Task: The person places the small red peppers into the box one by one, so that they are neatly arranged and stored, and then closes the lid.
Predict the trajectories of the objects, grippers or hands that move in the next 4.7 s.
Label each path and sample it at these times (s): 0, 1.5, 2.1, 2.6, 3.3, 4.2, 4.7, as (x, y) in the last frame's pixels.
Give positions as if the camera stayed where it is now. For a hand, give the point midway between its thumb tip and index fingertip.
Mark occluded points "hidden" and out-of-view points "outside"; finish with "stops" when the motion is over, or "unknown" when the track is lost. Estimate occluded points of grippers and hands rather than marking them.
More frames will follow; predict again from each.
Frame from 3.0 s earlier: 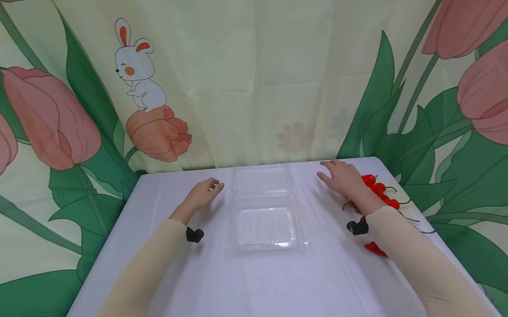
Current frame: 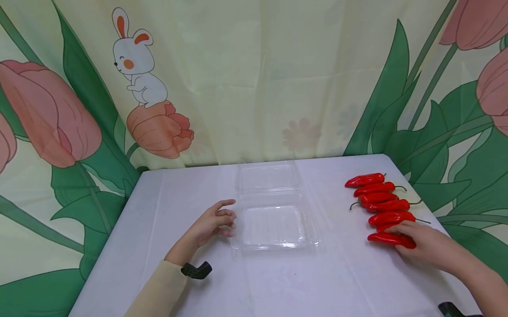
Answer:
slender red pepper: (392, 240) (334, 206) (309, 205) (290, 208) (271, 218) (266, 230) (265, 236)
right hand: (396, 246) (340, 212) (313, 209) (296, 212) (275, 221) (267, 234) (265, 238)

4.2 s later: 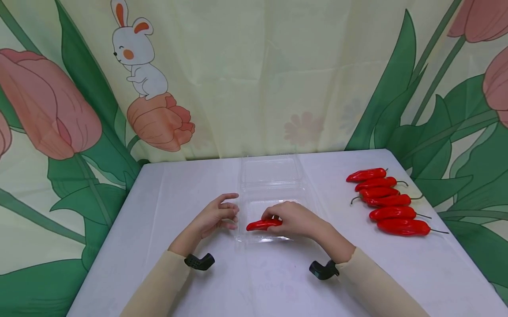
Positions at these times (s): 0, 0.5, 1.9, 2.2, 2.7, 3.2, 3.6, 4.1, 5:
right hand: (268, 228) (266, 232) (272, 223) (278, 221) (290, 215) (310, 213) (333, 214) (353, 221) (393, 231)

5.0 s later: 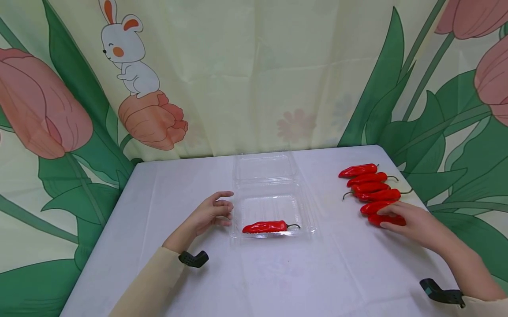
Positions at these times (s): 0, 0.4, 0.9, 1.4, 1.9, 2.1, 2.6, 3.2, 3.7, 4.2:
long red pepper: (391, 220) (392, 220) (397, 221) (398, 222) (395, 221) (393, 219) (384, 213) (368, 208) (355, 205) (341, 201)
right hand: (383, 225) (395, 225) (405, 226) (406, 227) (401, 225) (399, 224) (391, 218) (374, 213) (364, 210) (351, 205)

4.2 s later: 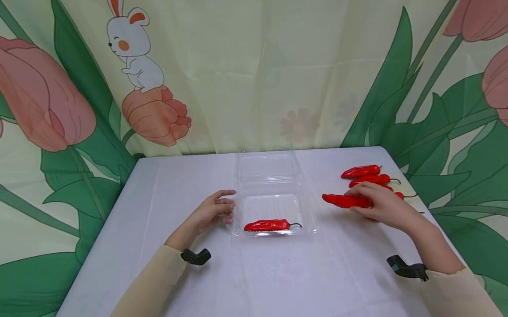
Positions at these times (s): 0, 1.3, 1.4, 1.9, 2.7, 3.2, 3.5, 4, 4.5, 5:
long red pepper: (347, 201) (312, 196) (309, 196) (294, 199) (272, 206) (264, 210) stops
right hand: (354, 206) (318, 201) (315, 201) (299, 204) (278, 210) (270, 215) (268, 217) (266, 216) (268, 211) (270, 211)

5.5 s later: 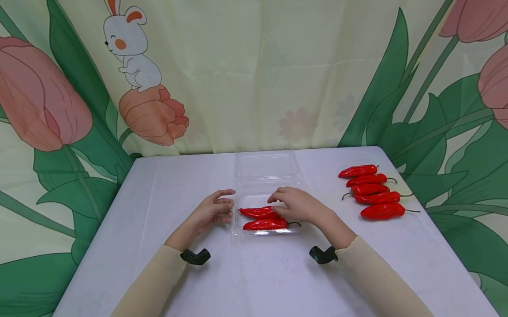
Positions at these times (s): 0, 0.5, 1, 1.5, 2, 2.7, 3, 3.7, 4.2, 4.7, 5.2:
right hand: (274, 210) (280, 208) (286, 206) (295, 205) (304, 204) (324, 208) (335, 212) (358, 216) (376, 218) (393, 219) (398, 219)

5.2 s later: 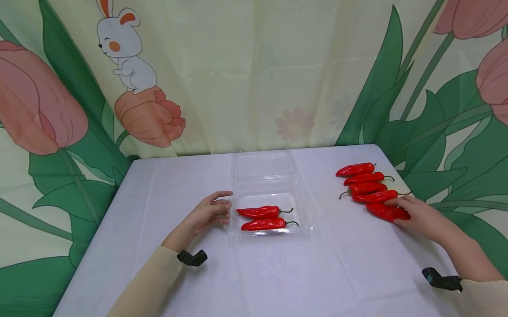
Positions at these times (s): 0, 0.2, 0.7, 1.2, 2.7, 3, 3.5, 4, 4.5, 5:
plump red pepper: (388, 211) (387, 212) (385, 213) (375, 206) (326, 191) (313, 190) (292, 190) (275, 194) (264, 198) (257, 200)
right hand: (395, 217) (394, 218) (392, 219) (379, 213) (332, 197) (319, 196) (299, 196) (283, 199) (272, 203) (265, 204)

